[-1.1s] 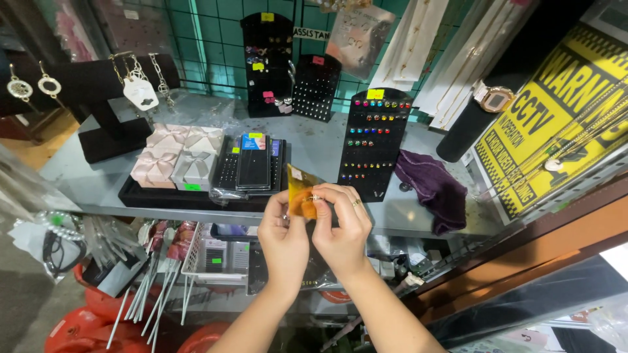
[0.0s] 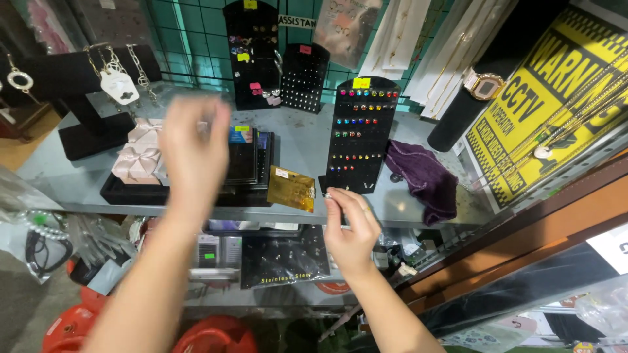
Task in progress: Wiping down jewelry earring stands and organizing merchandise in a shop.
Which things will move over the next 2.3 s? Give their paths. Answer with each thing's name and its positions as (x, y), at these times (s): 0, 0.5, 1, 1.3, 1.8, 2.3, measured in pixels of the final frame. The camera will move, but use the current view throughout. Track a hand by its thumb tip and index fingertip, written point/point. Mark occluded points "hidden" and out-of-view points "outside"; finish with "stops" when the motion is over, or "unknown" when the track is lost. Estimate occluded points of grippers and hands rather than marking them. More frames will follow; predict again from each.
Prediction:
black earring stand with assorted earrings: (254, 55) (254, 55) (262, 53) (249, 44) (204, 64) (163, 146)
small silver earring: (328, 195) (333, 201) (333, 200) (332, 202) (255, 135) (274, 174)
left hand: (226, 113)/(217, 115) (242, 50)/(236, 49) (246, 62)/(243, 60) (235, 48)/(230, 46) (214, 59)/(210, 55) (263, 146)/(265, 139)
right hand: (329, 199)/(331, 193) (337, 201)/(337, 195) (335, 201)/(337, 195) (335, 202)/(336, 195) (269, 136)/(266, 127) (275, 174)/(276, 166)

